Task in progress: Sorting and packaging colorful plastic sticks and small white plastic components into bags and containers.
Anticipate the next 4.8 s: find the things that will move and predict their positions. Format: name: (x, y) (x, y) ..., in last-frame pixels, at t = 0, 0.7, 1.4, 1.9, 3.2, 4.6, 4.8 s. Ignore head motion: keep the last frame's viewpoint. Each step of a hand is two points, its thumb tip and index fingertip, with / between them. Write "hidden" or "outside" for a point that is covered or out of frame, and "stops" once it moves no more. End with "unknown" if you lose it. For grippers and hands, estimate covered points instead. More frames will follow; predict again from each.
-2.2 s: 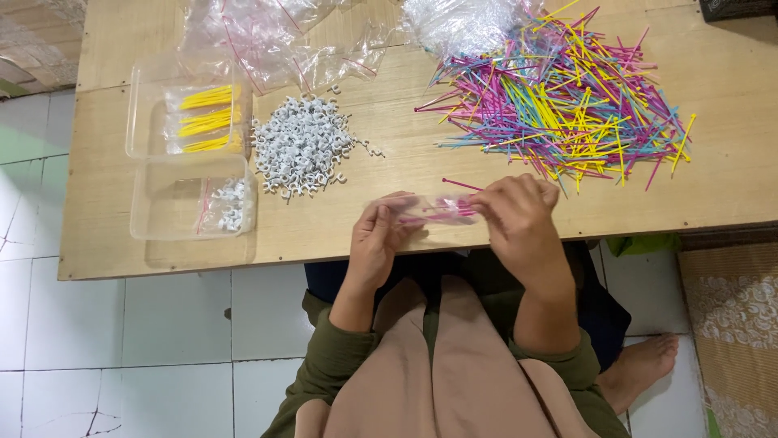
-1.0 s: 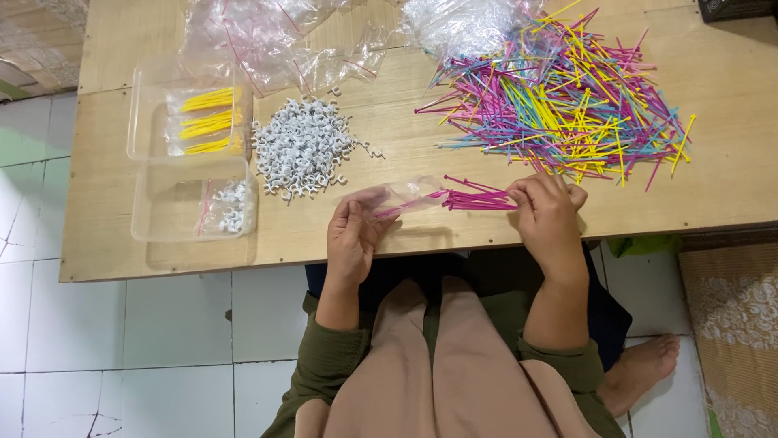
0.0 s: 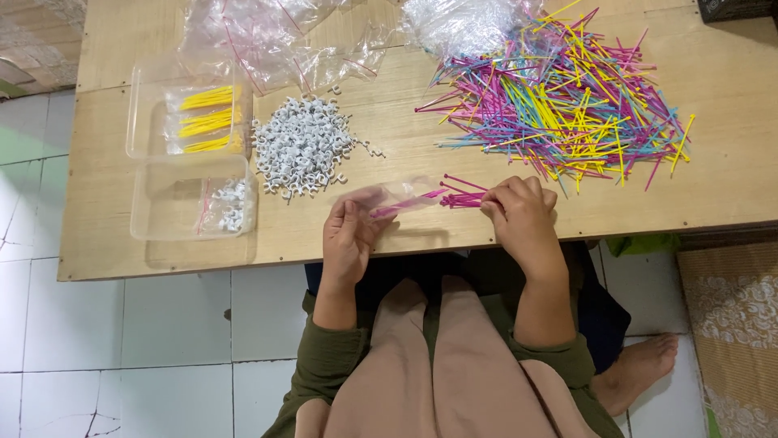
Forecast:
small clear bag of magenta sticks: (396, 198) (397, 200) (425, 208) (397, 198) (395, 199) (392, 195) (391, 194)
left hand: (350, 204)/(368, 195) (351, 205)/(370, 197) (380, 205)/(400, 199) (353, 201)/(372, 194) (349, 204)/(368, 197) stops
right hand: (480, 206)/(486, 207) (488, 202)/(488, 202) (482, 202)/(485, 202) (486, 207)/(492, 195) (496, 187)/(501, 180) (484, 211)/(492, 195) (485, 203)/(489, 202)

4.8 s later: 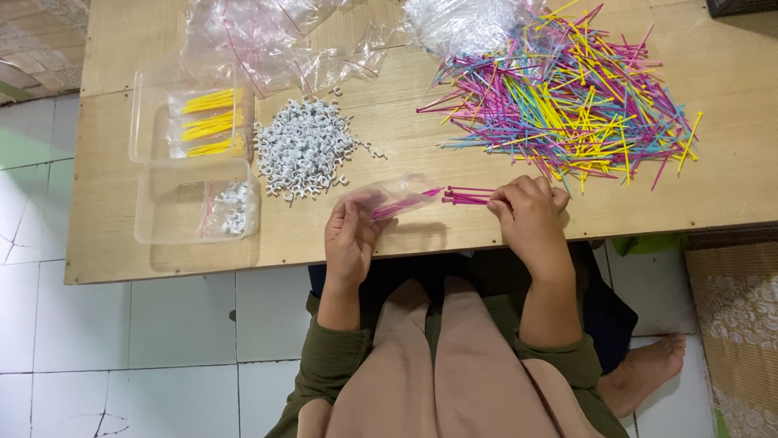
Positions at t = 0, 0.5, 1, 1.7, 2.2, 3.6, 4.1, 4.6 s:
small clear bag of magenta sticks: (394, 197) (399, 198) (424, 206) (392, 196) (395, 197) (384, 198) stops
left hand: (348, 204)/(366, 198) (353, 203)/(372, 197) (374, 204)/(395, 200) (347, 203)/(364, 195) (349, 203)/(367, 196) (339, 203)/(353, 195) (340, 199)/(355, 194) (341, 195)/(356, 192)
right hand: (489, 205)/(493, 203) (508, 191)/(510, 194) (475, 201)/(470, 197) (504, 200)/(507, 201) (501, 201)/(507, 201) (482, 194)/(490, 193) (485, 186)/(489, 185) (479, 201)/(482, 201)

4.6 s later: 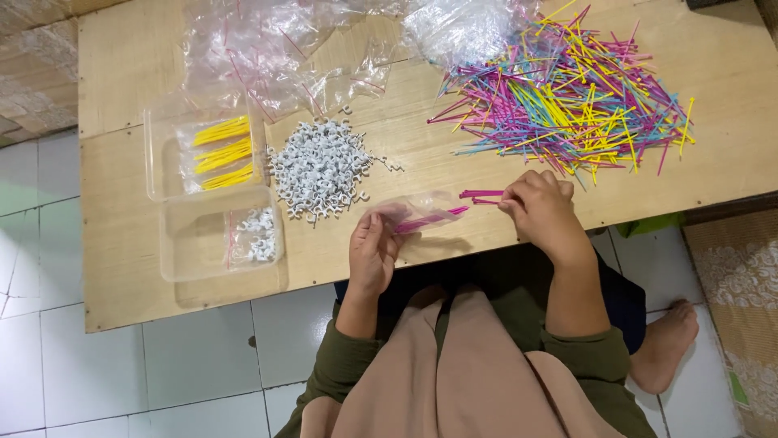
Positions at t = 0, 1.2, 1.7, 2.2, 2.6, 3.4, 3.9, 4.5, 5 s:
small clear bag of magenta sticks: (418, 213) (434, 207) (416, 197) (426, 189) (444, 194) (430, 197) (436, 196) (448, 202) (433, 203)
small bunch of magenta sticks: (486, 196) (465, 203) (489, 193) (496, 191) (520, 181) (498, 191) (509, 181) (500, 181) (494, 193)
left hand: (374, 215)/(388, 210) (395, 202)/(410, 200) (373, 198)/(383, 196) (383, 193)/(392, 189) (402, 192)/(418, 187) (386, 199)/(400, 193) (391, 198)/(406, 193) (404, 201)/(417, 196) (389, 207)/(402, 201)
right hand: (503, 205)/(506, 205) (466, 201)/(463, 198) (507, 191)/(507, 172) (512, 187)/(514, 188) (545, 162)/(539, 169) (512, 205)/(515, 201) (540, 183)/(539, 185) (507, 193)/(498, 187) (508, 194)/(515, 195)

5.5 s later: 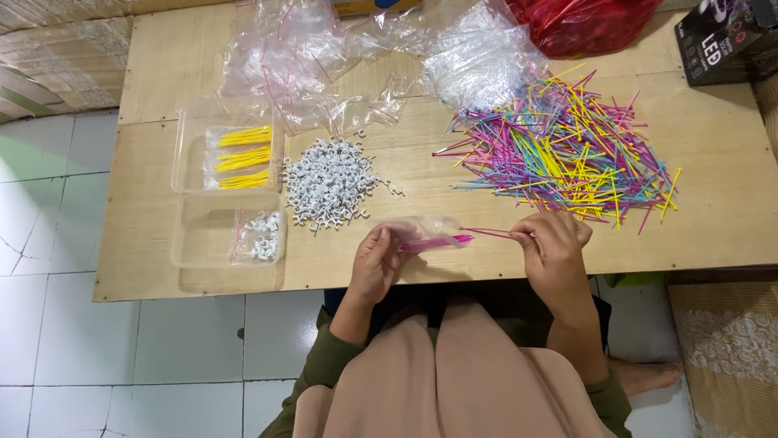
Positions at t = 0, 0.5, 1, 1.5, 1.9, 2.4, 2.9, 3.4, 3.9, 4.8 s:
small clear bag of magenta sticks: (425, 235) (432, 240) (425, 236) (428, 238) (431, 245) (438, 248) (435, 248) (431, 240) (444, 255) (435, 252)
small bunch of magenta sticks: (490, 232) (490, 234) (483, 229) (488, 233) (467, 231) (450, 252) hidden hidden hidden hidden
left hand: (385, 230)/(399, 227) (392, 234)/(407, 231) (385, 232)/(399, 230) (387, 233)/(401, 231) (390, 235)/(404, 234) (396, 237)/(410, 233) (428, 254)/(420, 240) (411, 243)/(404, 231) (401, 235)/(422, 239) (390, 235)/(407, 236)
right hand: (511, 232)/(514, 236) (501, 240)/(504, 229) (499, 236)/(510, 240) (508, 236)/(506, 237) (491, 234)/(491, 236) (470, 250)/(469, 251) (448, 259)/(457, 237) (485, 232)/(501, 205) (453, 225)/(460, 223) (447, 236)/(482, 214)

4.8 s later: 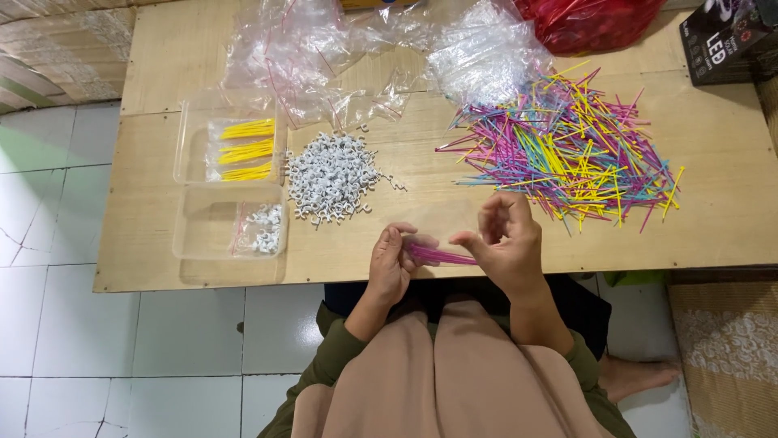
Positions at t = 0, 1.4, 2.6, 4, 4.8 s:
small clear bag of magenta sticks: (438, 246) (442, 225) (454, 251) (425, 229) (403, 251)
left hand: (392, 229)/(409, 231) (407, 253)/(407, 226) (422, 280)/(423, 209) (423, 219)/(434, 186) (399, 227)/(417, 220)
right hand: (450, 229)/(485, 208) (421, 237)/(421, 216) (446, 255)/(434, 254) (427, 261)/(432, 236) (392, 276)/(396, 273)

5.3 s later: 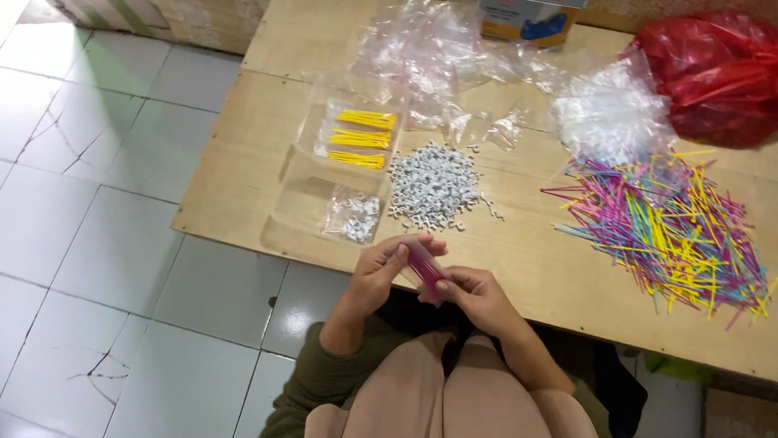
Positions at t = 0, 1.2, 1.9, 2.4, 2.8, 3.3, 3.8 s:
small clear bag of magenta sticks: (423, 265) (364, 150) stops
small white plastic clip: hidden hidden hidden hidden (457, 183) (455, 188) (473, 225)
left hand: (406, 245)/(431, 238) (345, 131)/(334, 111) (457, 243)/(454, 221) (447, 206)/(438, 177) (451, 191)/(453, 180) (459, 190)/(457, 183) (474, 231)/(473, 224)
right hand: (431, 282)/(425, 286) (375, 130)/(374, 127) (480, 190)/(481, 174) (460, 190)/(457, 170) (458, 185)/(461, 183) (463, 183)/(462, 184) (478, 225)/(477, 219)

